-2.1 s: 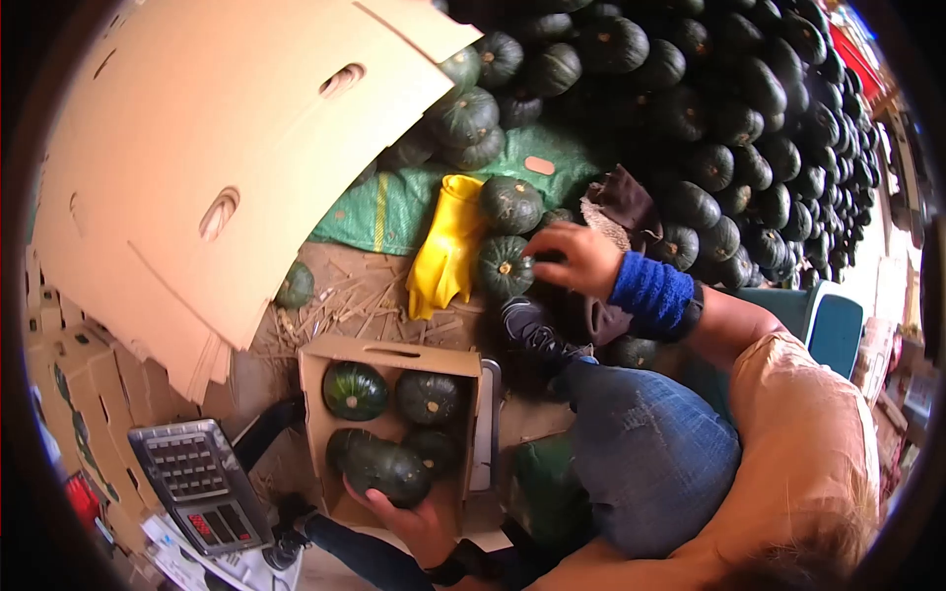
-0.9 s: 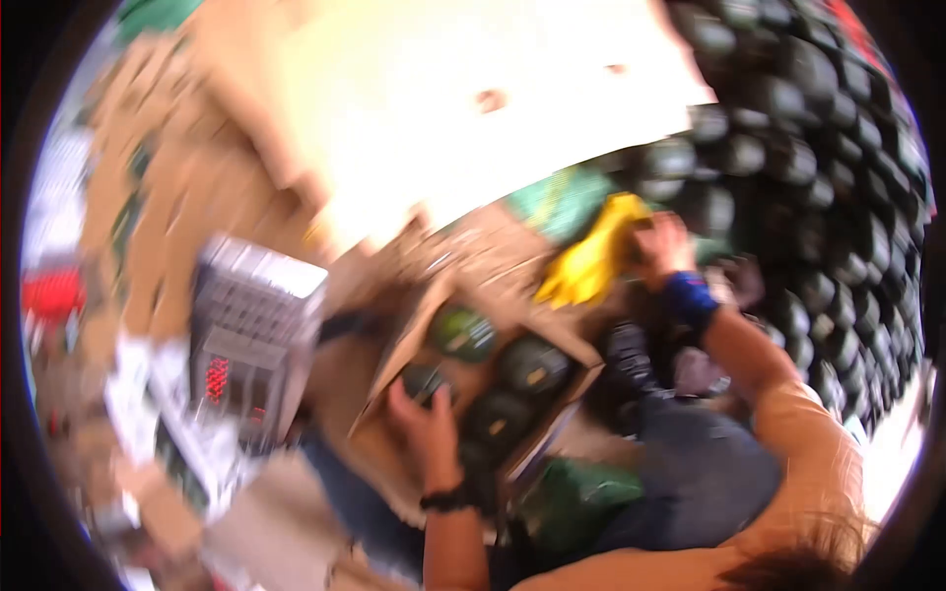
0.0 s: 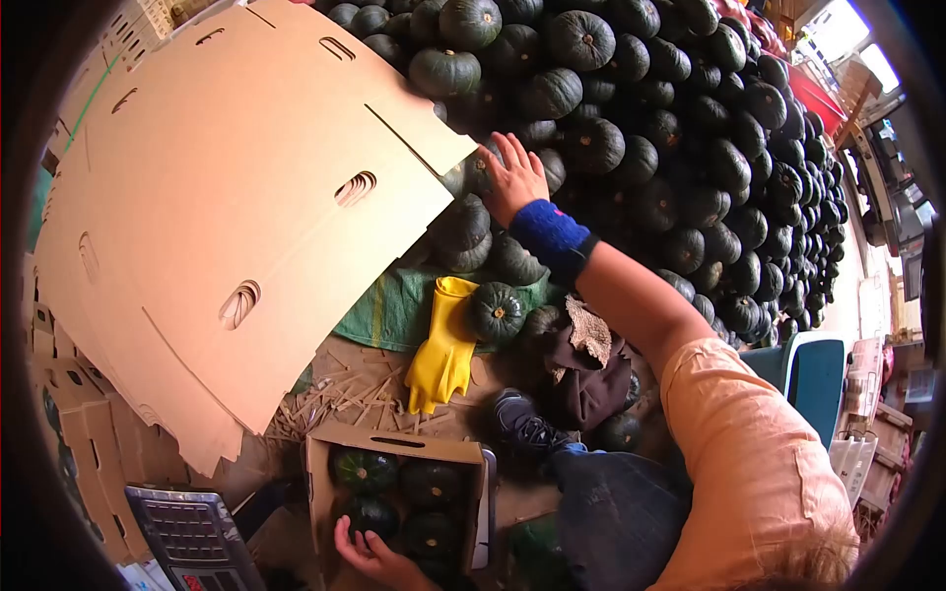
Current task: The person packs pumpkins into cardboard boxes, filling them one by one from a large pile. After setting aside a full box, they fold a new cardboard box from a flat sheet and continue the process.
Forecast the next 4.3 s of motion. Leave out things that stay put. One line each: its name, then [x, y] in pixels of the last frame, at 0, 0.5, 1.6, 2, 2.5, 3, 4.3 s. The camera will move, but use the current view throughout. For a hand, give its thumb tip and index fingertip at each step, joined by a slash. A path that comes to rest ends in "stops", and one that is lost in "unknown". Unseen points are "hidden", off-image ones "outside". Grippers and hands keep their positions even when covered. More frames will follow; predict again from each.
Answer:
cardboard box of pumpkins: [396, 505] [396, 505] [396, 505] [396, 505] outside hidden hidden
dark green pumpkin: [368, 520] [369, 518] [369, 518] [369, 518] outside hidden hidden
green pumpkin with yellowish patch: hidden [450, 201] [360, 557] [361, 560] outside hidden hidden
left hand: [366, 534]/[341, 521] [375, 534]/[358, 519] [357, 574]/[350, 569] outside outside unknown
right hand: [491, 186]/[495, 139] [433, 224]/[435, 163] [471, 423]/[454, 406] [453, 416]/[439, 387] outside/[366, 581] unknown

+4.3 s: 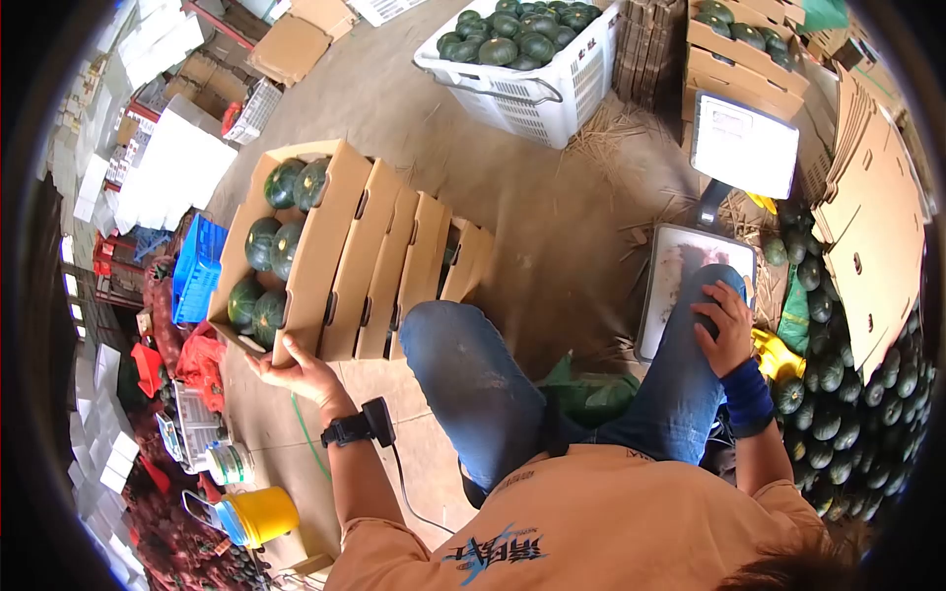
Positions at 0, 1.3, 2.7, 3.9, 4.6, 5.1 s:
cardboard box of pumpkins: [288, 251] [279, 148] [279, 148] [279, 148] hidden hidden
foldable cardboard box blank: [875, 244] [875, 244] [746, 219] [674, 283] [694, 220] [695, 221]
left hand: [287, 334]/[260, 349] [289, 221]/[260, 225] [656, 97]/[663, 97] [578, 338]/[573, 312] [632, 360]/[663, 325] [637, 352]/[658, 332]
right hand: [702, 331]/[700, 310] [829, 335]/[855, 317] [884, 424]/[912, 356] [777, 440]/[782, 438] [723, 395]/[736, 369] [724, 396]/[730, 383]

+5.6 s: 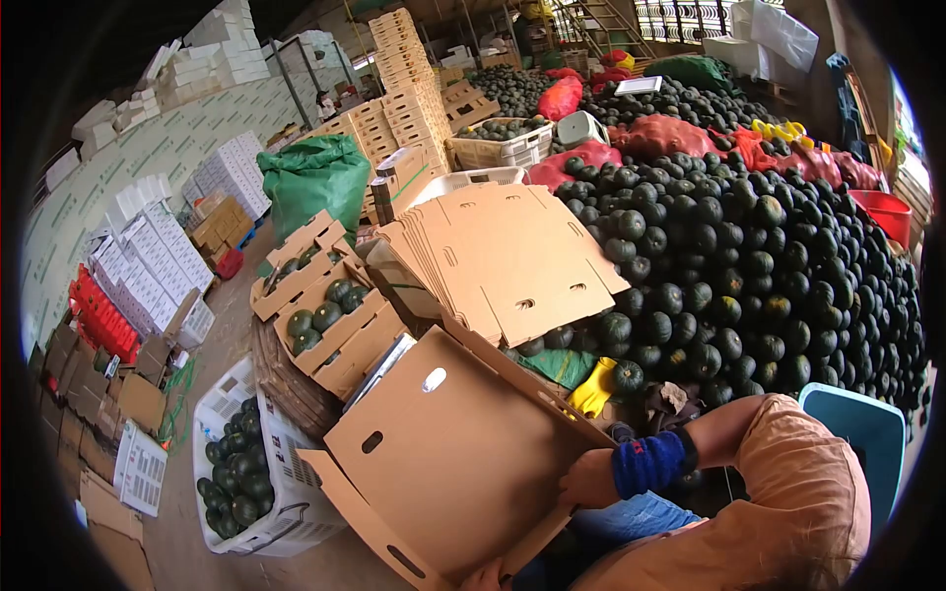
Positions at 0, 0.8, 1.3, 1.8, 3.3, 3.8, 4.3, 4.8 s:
foldable cardboard box blank: [451, 461] [454, 461] [452, 454] hidden hidden hidden hidden [527, 522]

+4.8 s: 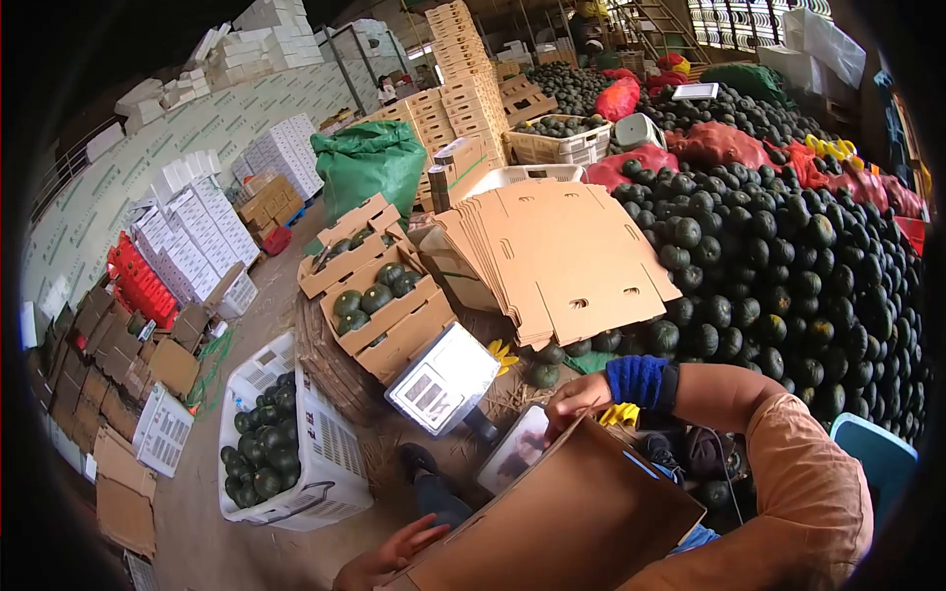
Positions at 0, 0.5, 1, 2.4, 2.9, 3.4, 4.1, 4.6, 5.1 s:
foldable cardboard box blank: [562, 525] [572, 530] [566, 520] [561, 522] [407, 490] [276, 428] [368, 462] [421, 452] [436, 479]
digital platform scale: [442, 378] [442, 378] [442, 378] [442, 378] [442, 378] [442, 378] [446, 383] [463, 364] [453, 366]
left hand: [411, 565]/[435, 522] [476, 566]/[456, 521] [466, 545]/[442, 528] [467, 540]/[444, 533] unknown
right hand: [559, 411]/[548, 438] [561, 486]/[521, 474] [537, 470]/[513, 459] [515, 476]/[484, 465] unknown

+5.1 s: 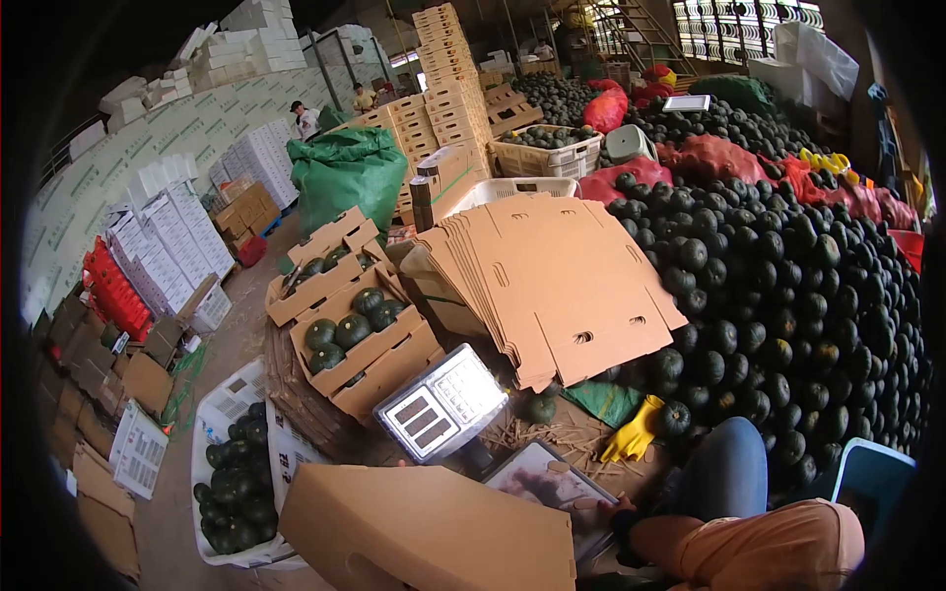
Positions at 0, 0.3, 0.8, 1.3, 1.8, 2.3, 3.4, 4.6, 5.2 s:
foldable cardboard box blank: [429, 532] [406, 543] [454, 501] [552, 502] [532, 513] [567, 492] stops
green pumpkin with orange spot: hidden hidden hidden hidden [788, 324] [778, 348] [713, 374] hidden [559, 464]
striped green pumpkin: hidden hidden hidden hidden hidden hidden hidden [770, 328] [620, 414]
left hand: [418, 504]/[408, 510] [392, 521]/[392, 524] [409, 521]/[404, 517] [489, 501]/[472, 498] [482, 507]/[473, 504] [515, 486]/[497, 471] [658, 436]/[637, 426] [632, 421]/[611, 415] [575, 458]/[571, 452]
right hand: [598, 502]/[615, 500] [600, 454]/[605, 434] [732, 461]/[734, 437] [731, 504]/[728, 481] [731, 495]/[725, 475] [774, 364]/[782, 343] [735, 354]/[710, 348] [766, 336]/[776, 319] [797, 323]/[812, 309]

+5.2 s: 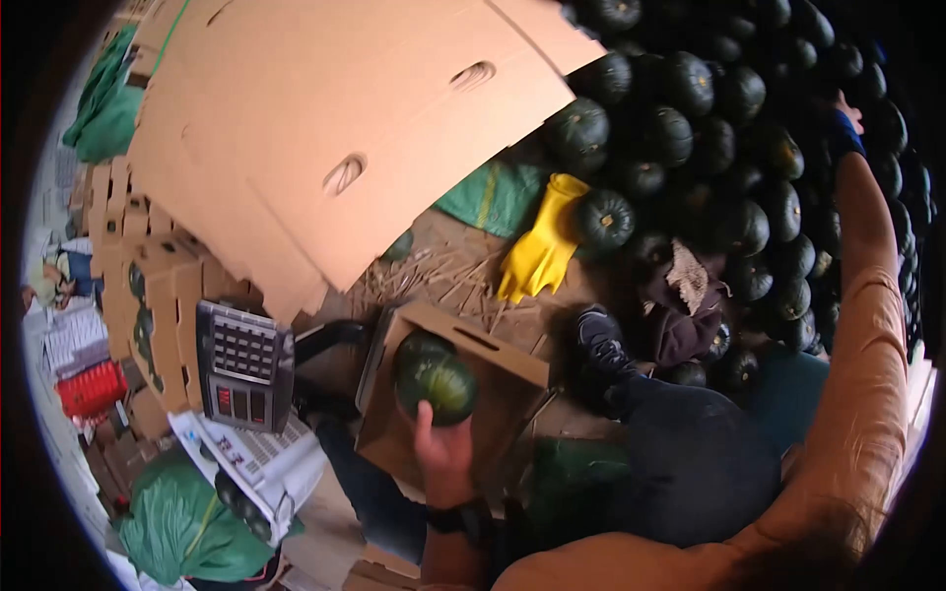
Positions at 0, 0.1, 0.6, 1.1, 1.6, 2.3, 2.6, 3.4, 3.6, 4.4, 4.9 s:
striped green pumpkin: [438, 389] [431, 385] [470, 405] [494, 390] stops
dark green pumpkin: hidden [827, 111] [780, 167] [659, 224] stops
dark green ribbed pumpkin: hidden hidden hidden [688, 81] [687, 76] [646, 220] [636, 195] hidden hidden [669, 162] [669, 162]
dark green pumpkin: [606, 77] [606, 77] [606, 77] [606, 77] [606, 77] [606, 77] [606, 77] [603, 84] [642, 120] [479, 417] [466, 410]
dark green round pumpkin: outside outside outside outside outside outside outside outside outside outside [704, 106]
left hand: [417, 403]/[417, 376] [422, 397]/[409, 370] [452, 409]/[458, 388] [485, 395]/[468, 371] [472, 396]/[455, 374] [486, 387]/[477, 363] [489, 385]/[481, 359] [482, 380]/[479, 363] [488, 374]/[488, 355] [427, 420]/[473, 377] [396, 411]/[448, 344]
right hand: [814, 96]/[837, 88] [812, 94]/[828, 80] [775, 174]/[797, 145] [656, 199]/[670, 155] [667, 86]/[693, 51] [700, 186]/[641, 164] [670, 181]/[642, 151] [605, 103]/[613, 65] [661, 102]/[649, 85] outside [729, 98]/[708, 77]

